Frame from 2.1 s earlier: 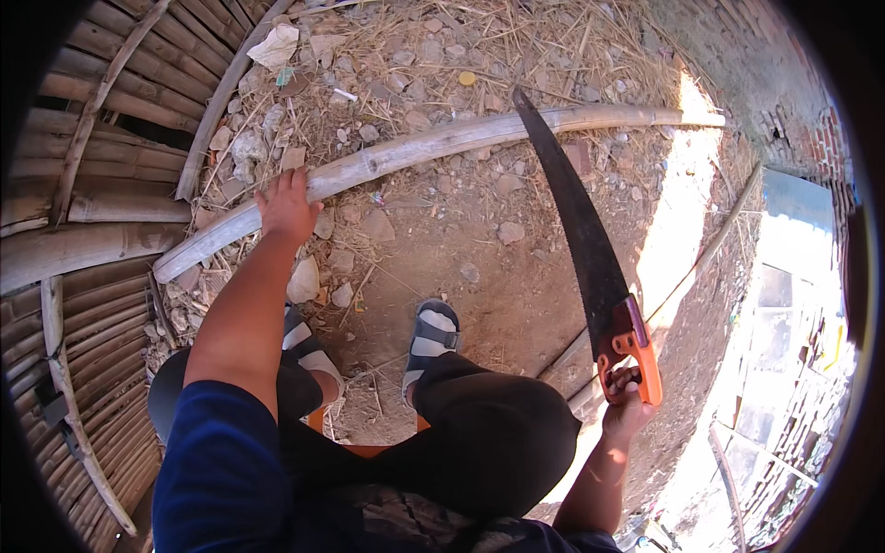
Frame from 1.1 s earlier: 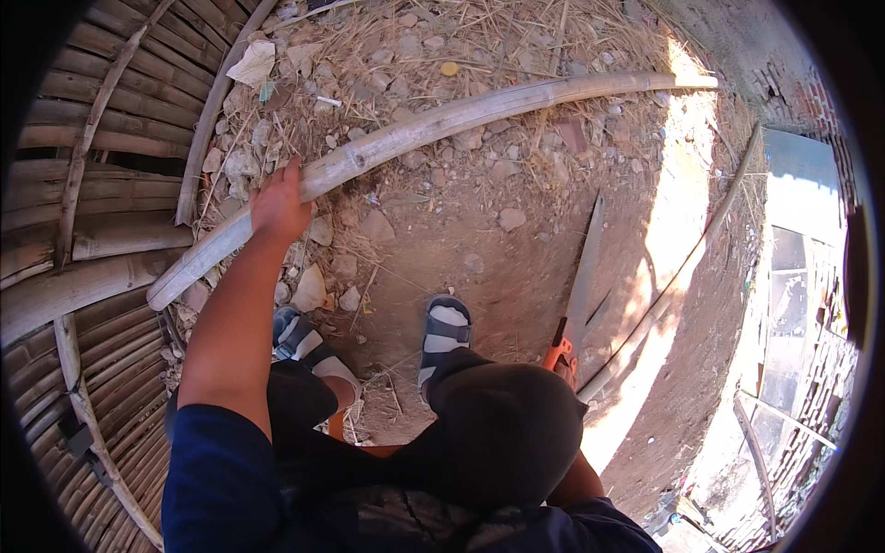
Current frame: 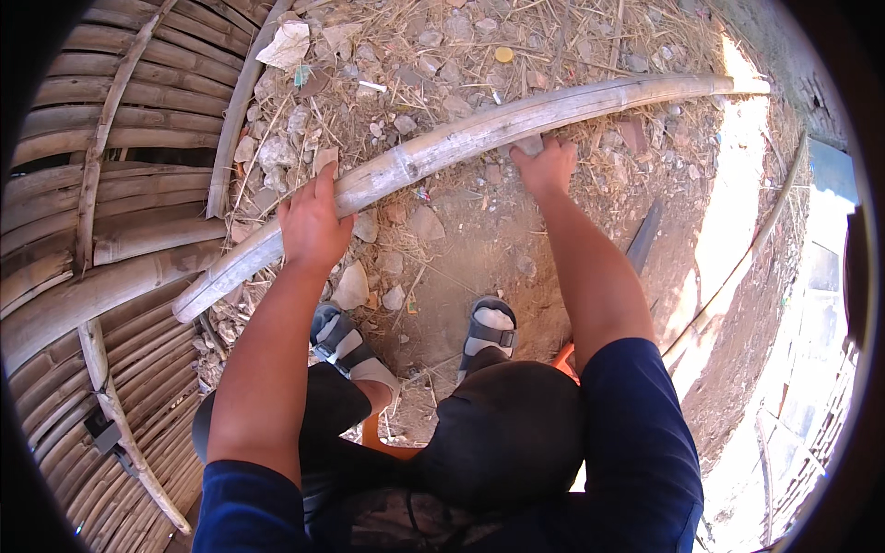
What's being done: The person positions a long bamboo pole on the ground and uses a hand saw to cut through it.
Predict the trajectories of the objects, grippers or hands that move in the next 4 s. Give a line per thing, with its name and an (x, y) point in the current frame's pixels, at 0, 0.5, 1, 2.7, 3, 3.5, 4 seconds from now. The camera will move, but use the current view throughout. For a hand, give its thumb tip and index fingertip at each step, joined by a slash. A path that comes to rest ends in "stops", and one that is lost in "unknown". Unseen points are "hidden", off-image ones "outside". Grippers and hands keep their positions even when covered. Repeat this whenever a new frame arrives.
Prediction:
long bamboo pole: (456, 141) (476, 144) (480, 146) (511, 182) stops
pale pinkish stone: (530, 142) (504, 187) (505, 179) (493, 155) (493, 155) (518, 210) (522, 207)
left hand: (346, 217)/(330, 164) (326, 241)/(316, 202) (347, 238)/(338, 190) (366, 239)/(367, 197) stops
right hand: (514, 153)/(550, 138) (496, 212)/(523, 194) (497, 209)/(525, 183) (597, 157)/(587, 159) (507, 223)/(539, 201) (498, 217)/(534, 205) (496, 218)/(538, 198)

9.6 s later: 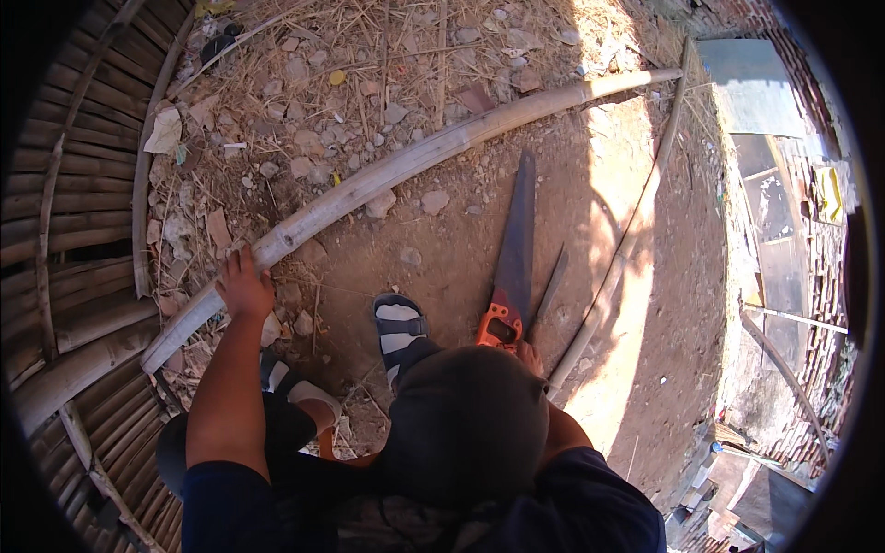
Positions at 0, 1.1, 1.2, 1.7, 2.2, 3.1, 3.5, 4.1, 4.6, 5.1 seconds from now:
long bamboo pole: (376, 178) (348, 198) (348, 198) (348, 198) (348, 198) (348, 198) (348, 198) (348, 198) (348, 198) (337, 204)
hand saw with orange handle: (513, 270) (513, 270) (513, 270) (513, 270) (513, 270) (513, 270) (524, 285) (589, 339) (746, 411) (355, 392)
left hand: (264, 275)/(244, 245) outside outside unknown
right hand: (500, 355)/(516, 341) (516, 465)/(516, 463) (501, 448)/(500, 446) (506, 456)/(495, 455) (540, 410)/(537, 411) (500, 343)/(504, 335) (528, 366)/(533, 353) (637, 335)/(637, 322) (731, 451)/(742, 424) (490, 400)/(500, 371)

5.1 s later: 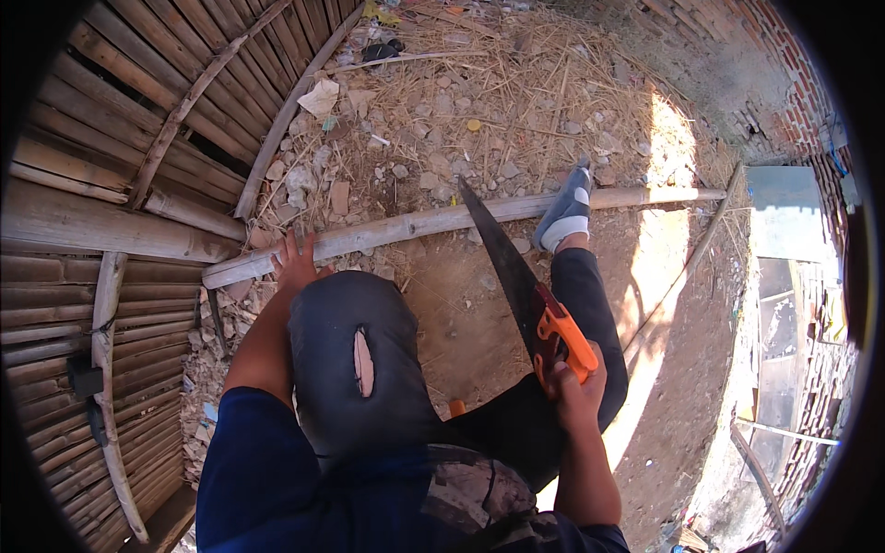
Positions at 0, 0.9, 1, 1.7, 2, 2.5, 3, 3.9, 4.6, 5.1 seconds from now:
hand saw with orange handle: (526, 293) (448, 224) (446, 224) (466, 235) (469, 237) (452, 234) (447, 232) (448, 229) (451, 228) (462, 227)
left hand: (328, 269)/(309, 231) (347, 273)/(316, 232) stops
right hand: (559, 364)/(567, 348) (532, 368)/(537, 360) (533, 367)/(538, 360) (549, 356)/(550, 353) (545, 351)/(546, 349) (530, 360)/(527, 351) (517, 354)/(514, 343) (491, 333)/(491, 328) (508, 346)/(507, 344) (495, 327)/(497, 325)

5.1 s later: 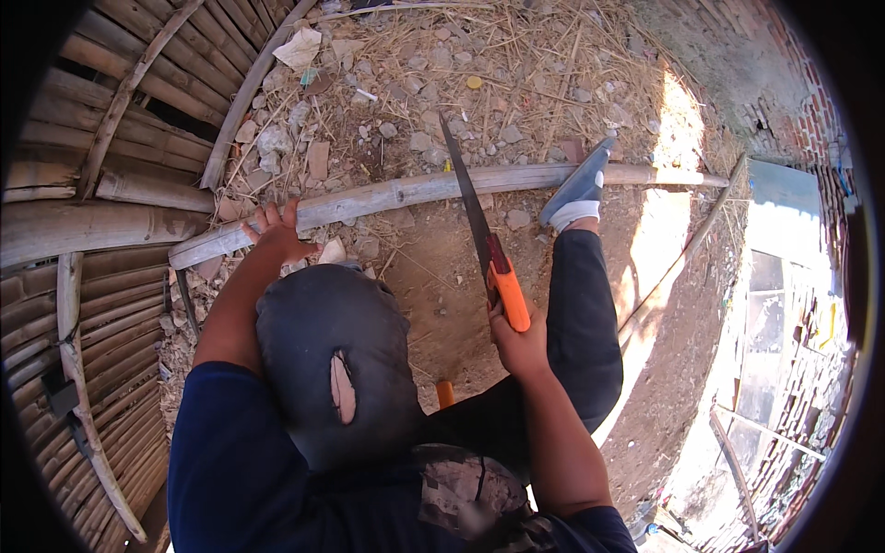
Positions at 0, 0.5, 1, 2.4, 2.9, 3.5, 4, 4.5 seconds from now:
hand saw with orange handle: (481, 232) (486, 250) (509, 291) (513, 305) (506, 304) (503, 313) (502, 298) (504, 292)
right hand: (493, 319)/(496, 316) (499, 332)/(498, 329) (536, 385)/(543, 379) (537, 401)/(532, 385) (524, 400)/(523, 390) (518, 406)/(519, 398) (514, 389)/(515, 383) (522, 384)/(522, 380)

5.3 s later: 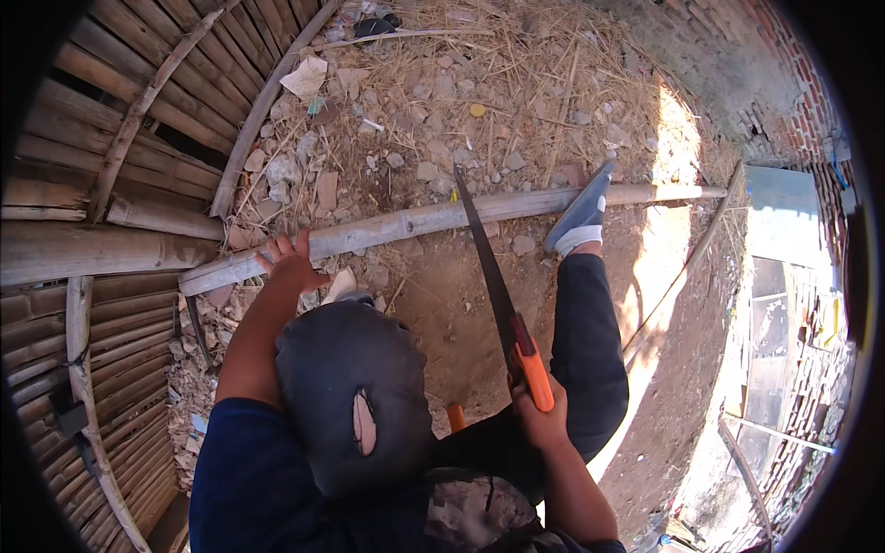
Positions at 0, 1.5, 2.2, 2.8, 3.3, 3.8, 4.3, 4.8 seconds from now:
hand saw with orange handle: (505, 304) (509, 327) (523, 322) (501, 306) (505, 304) (524, 328) (522, 331) (527, 318)
right hand: (516, 390)/(516, 384) (525, 410)/(526, 406) (552, 410)/(545, 393) (519, 399)/(520, 393) (527, 391)/(528, 388) (554, 421)/(564, 417) (550, 423)/(553, 413) (566, 398)/(565, 395)

